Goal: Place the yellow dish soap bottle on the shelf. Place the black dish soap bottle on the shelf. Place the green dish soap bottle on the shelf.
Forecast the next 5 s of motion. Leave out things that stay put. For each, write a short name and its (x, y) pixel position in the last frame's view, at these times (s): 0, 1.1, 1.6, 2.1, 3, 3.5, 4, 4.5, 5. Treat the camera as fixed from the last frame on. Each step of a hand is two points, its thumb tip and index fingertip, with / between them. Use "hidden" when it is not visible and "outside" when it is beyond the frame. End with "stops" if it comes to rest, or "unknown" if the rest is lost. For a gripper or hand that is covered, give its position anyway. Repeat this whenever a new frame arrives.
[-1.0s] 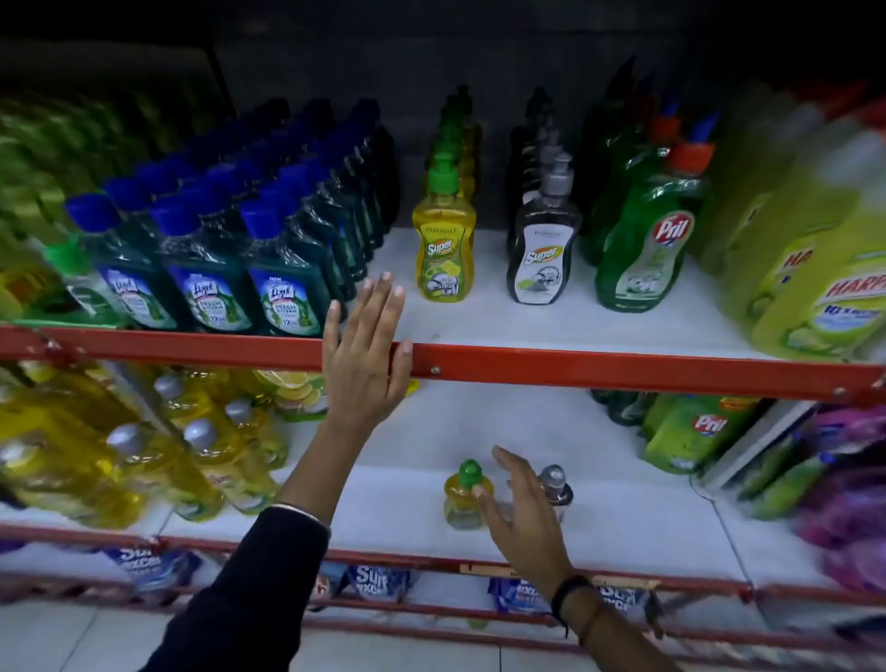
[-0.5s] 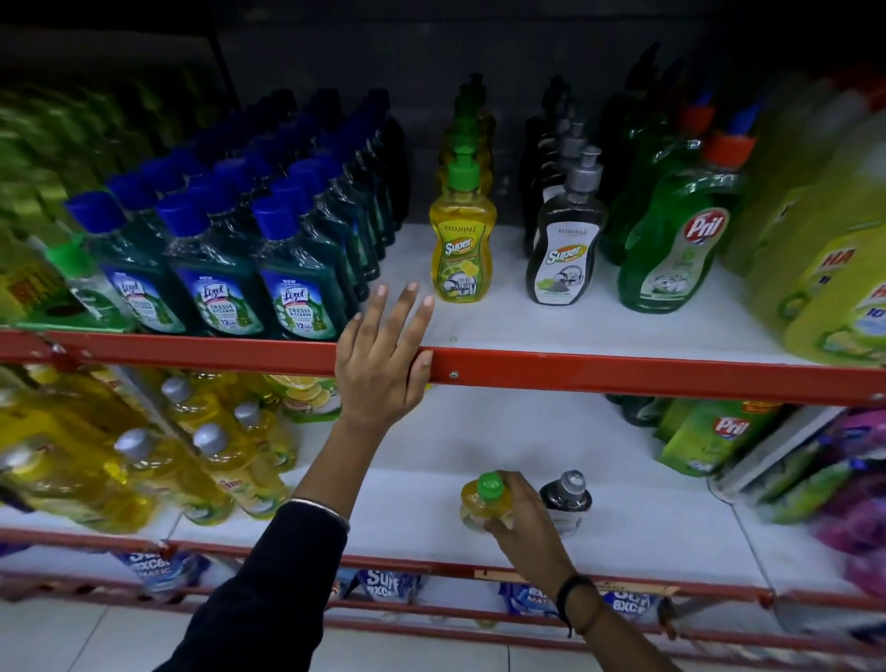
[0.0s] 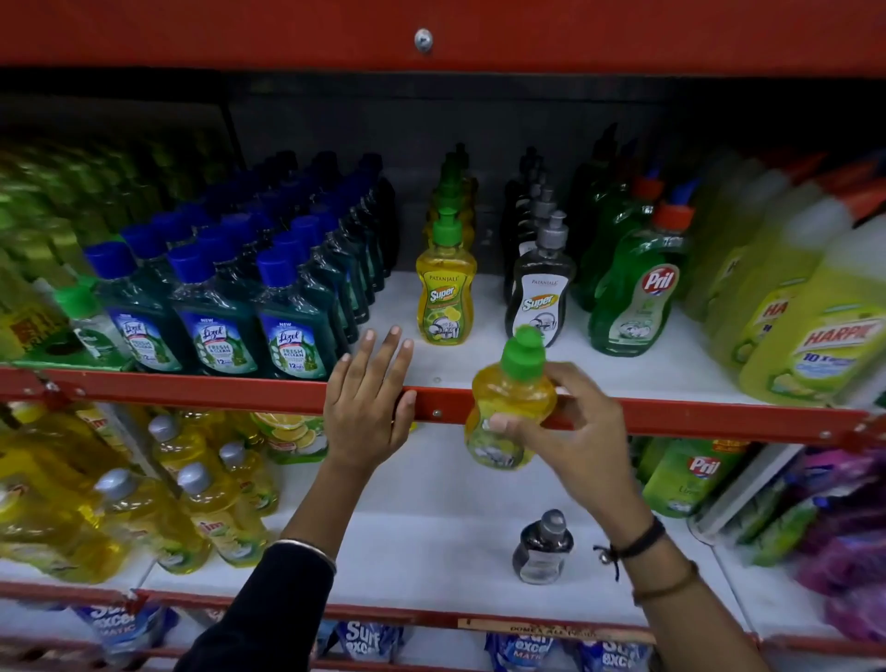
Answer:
yellow dish soap bottle with green cap: (509, 405) (460, 315) stops
black dish soap bottle with grey cap: (543, 550) (543, 550) (545, 549) (567, 519) (547, 328) stops
green Pril dish soap bottle: hidden outside outside outside outside outside outside outside (859, 298)
left hand: (409, 377)/(400, 334) (409, 379)/(400, 333) (407, 376)/(398, 333) (405, 377)/(395, 329) (408, 377)/(395, 331) (529, 335)/(510, 276) stops
right hand: (492, 421)/(512, 369) (518, 416)/(528, 385) (541, 567)/(545, 517) (563, 532)/(573, 485) (543, 317)/(563, 282) (778, 333)/(793, 318) outside outside (761, 313)/outside

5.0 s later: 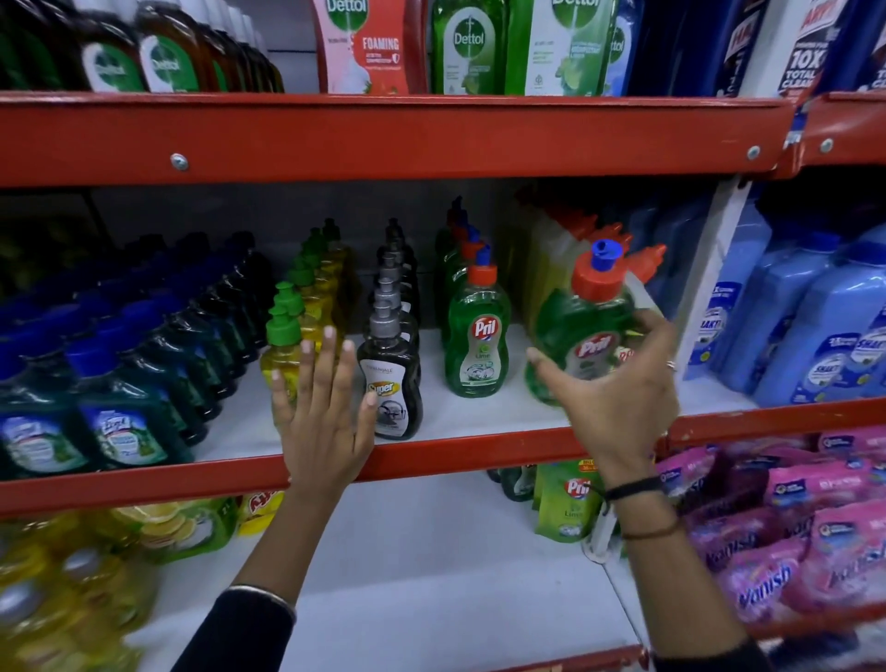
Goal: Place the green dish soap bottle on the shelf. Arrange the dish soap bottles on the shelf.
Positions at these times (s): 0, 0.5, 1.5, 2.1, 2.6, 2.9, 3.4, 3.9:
yellow dish soap bottle with green cap: (281, 363) (281, 363) (281, 363) (281, 363) (281, 363) (281, 363) (278, 390) (270, 389)
green Pril dish soap bottle: (584, 333) (487, 356) stops
left hand: (366, 386)/(338, 335) (361, 386)/(337, 336) (455, 378)/(456, 330) (344, 361)/(349, 326) (332, 379)/(357, 334) (329, 390)/(346, 354) (213, 390)/(229, 341) (179, 396)/(248, 353)
right hand: (532, 351)/(625, 316) (447, 363)/(525, 335) (563, 353)/(518, 342) (431, 403)/(427, 361) (447, 375)/(416, 347) (428, 396)/(415, 365) (304, 393)/(314, 360) (309, 375)/(310, 366)

